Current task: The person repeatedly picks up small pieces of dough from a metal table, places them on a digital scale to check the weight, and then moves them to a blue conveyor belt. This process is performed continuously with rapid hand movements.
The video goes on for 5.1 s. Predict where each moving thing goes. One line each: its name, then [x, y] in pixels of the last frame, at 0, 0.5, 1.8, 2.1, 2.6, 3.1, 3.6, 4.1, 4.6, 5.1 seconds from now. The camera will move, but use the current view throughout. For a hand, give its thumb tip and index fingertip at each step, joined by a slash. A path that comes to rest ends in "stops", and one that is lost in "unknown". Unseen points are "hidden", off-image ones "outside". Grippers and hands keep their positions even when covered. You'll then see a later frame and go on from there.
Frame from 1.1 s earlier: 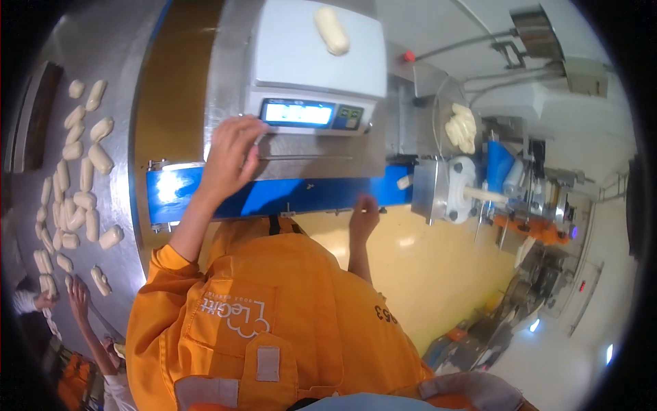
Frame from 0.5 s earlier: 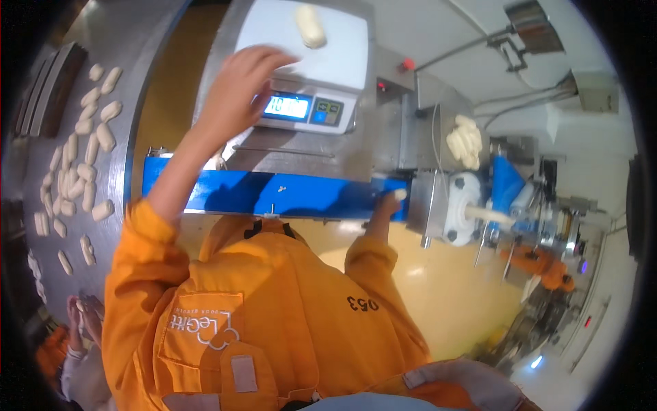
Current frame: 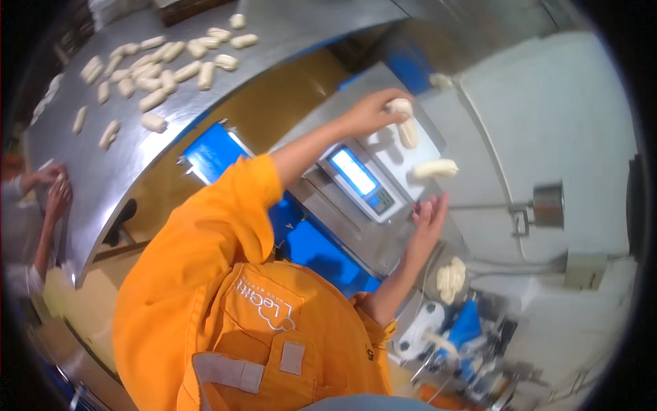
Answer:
pale dough roll: [435, 170] [406, 128] [403, 140] [414, 124] [120, 72] hidden hidden hidden hidden hidden
pale dough roll: hidden hidden [359, 292] [435, 270] [411, 158] [411, 158] [411, 158] [411, 158] [401, 131] [143, 28]
pale dough roll: hidden hidden hidden hidden hidden hidden [381, 297] [381, 297] [371, 294] [439, 229]
small dough scrap: hidden [284, 181] [284, 181] [284, 181] [284, 181] [283, 178] [292, 198] hidden hidden hidden
left hand: [399, 115]/[402, 107] [92, 80]/[97, 86] [404, 131]/[419, 132] [403, 124]/[414, 117] [122, 63]/[129, 68] [273, 141]/[293, 127] [284, 190]/[293, 188] [371, 161]/[392, 161] [395, 131]/[409, 124] [147, 25]/[154, 3]
right hand: [425, 207]/[445, 198] [399, 240]/[400, 233] [371, 294]/[371, 296] [426, 257]/[436, 257] [303, 203]/[315, 189] [279, 188]/[290, 176] [291, 204]/[301, 195] [359, 272]/[363, 272] [361, 285]/[373, 299] [433, 235]/[449, 234]

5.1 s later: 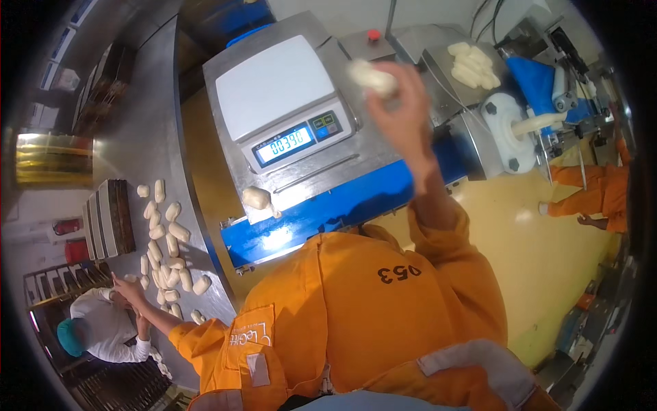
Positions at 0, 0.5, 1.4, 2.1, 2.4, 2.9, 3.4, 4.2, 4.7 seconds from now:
pale dough roll: [372, 78] [270, 81] [266, 83] [182, 185] [174, 278] hidden hidden hidden hidden
pale dough roll: hidden hidden [443, 151] [350, 77] [264, 90] [264, 90] [264, 90] [231, 100] [159, 309]
pale dough roll: hidden hidden hidden hidden hidden [434, 150] [444, 151] [367, 70] [281, 76]
left hand: [129, 276]/[113, 270] [190, 152]/[178, 127] [264, 70]/[230, 59] [166, 182]/[174, 179] [169, 278]/[167, 278] [156, 284]/[144, 287] [192, 171]/[174, 158] [232, 114]/[229, 93] [141, 300]/[151, 296]
right hand: [372, 94]/[377, 72] [390, 162]/[391, 150] [434, 152]/[452, 160] [348, 98]/[357, 76] [311, 147]/[305, 130] [371, 166]/[370, 160] [434, 156]/[451, 161] [362, 88]/[372, 69] [417, 161]/[419, 154]

